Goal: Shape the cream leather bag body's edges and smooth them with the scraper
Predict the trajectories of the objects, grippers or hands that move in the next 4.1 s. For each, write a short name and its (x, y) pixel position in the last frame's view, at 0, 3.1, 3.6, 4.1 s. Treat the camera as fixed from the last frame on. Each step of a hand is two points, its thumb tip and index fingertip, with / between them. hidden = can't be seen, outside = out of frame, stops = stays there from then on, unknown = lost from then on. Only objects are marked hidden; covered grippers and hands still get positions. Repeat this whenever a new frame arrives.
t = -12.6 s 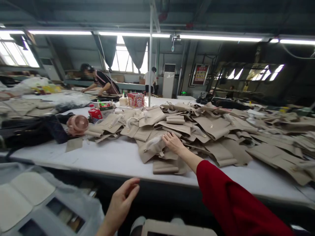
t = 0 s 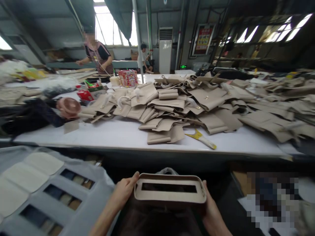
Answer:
cream leather bag body: (170, 202) hidden hidden (116, 208)
cream oblong base panel: (22, 176) hidden hidden (39, 150)
slotted cream shaping form: (170, 189) hidden hidden (131, 192)

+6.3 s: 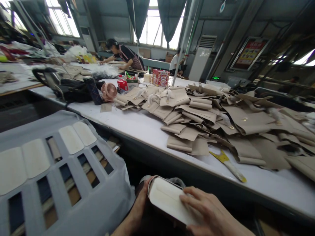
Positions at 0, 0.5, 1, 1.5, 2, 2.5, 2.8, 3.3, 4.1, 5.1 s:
cream leather bag body: (165, 214) (165, 211) (162, 208) (158, 208) (162, 205) (165, 206) (166, 206) (166, 205) (164, 206) (165, 209)
cream oblong base panel: (175, 203) (181, 201) (180, 199) (180, 198) (183, 201) (187, 204) (188, 205) (187, 204) (186, 202) (189, 204)
right hand: (194, 227)/(181, 205) (179, 202)/(175, 196) (172, 195)/(160, 185) (168, 201)/(157, 187) (171, 197)/(158, 184) (171, 197)/(158, 184) (171, 197)/(159, 184) (170, 197)/(160, 183) (171, 198)/(159, 183) (169, 199)/(159, 186)

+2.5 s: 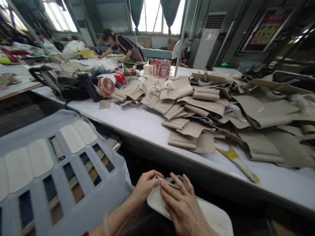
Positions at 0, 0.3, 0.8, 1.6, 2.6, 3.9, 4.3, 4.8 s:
cream leather bag body: (165, 210) (165, 211) (166, 210) (164, 209) (165, 213) (172, 208) (172, 210) (170, 207)
left hand: (158, 184)/(163, 180) (159, 181)/(163, 178) (161, 179)/(165, 180) (148, 180)/(160, 179) (156, 182)/(163, 181) (156, 183)/(159, 174) (155, 182)/(160, 176) (158, 192)/(157, 175)
right hand: (171, 201)/(157, 187) (171, 201)/(157, 188) (170, 201)/(158, 187) (172, 201)/(158, 186) (169, 203)/(158, 188) (173, 205)/(160, 191) (167, 209)/(160, 192) (166, 205)/(160, 187)

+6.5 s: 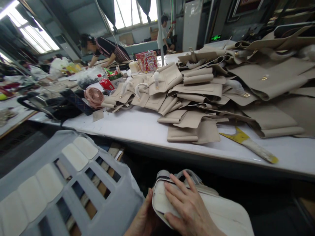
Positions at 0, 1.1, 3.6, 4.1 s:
cream leather bag body: (180, 213) (183, 212) (197, 196) (195, 199)
right hand: (169, 209)/(163, 193) (172, 208)/(163, 193) (235, 197)/(221, 199) unknown

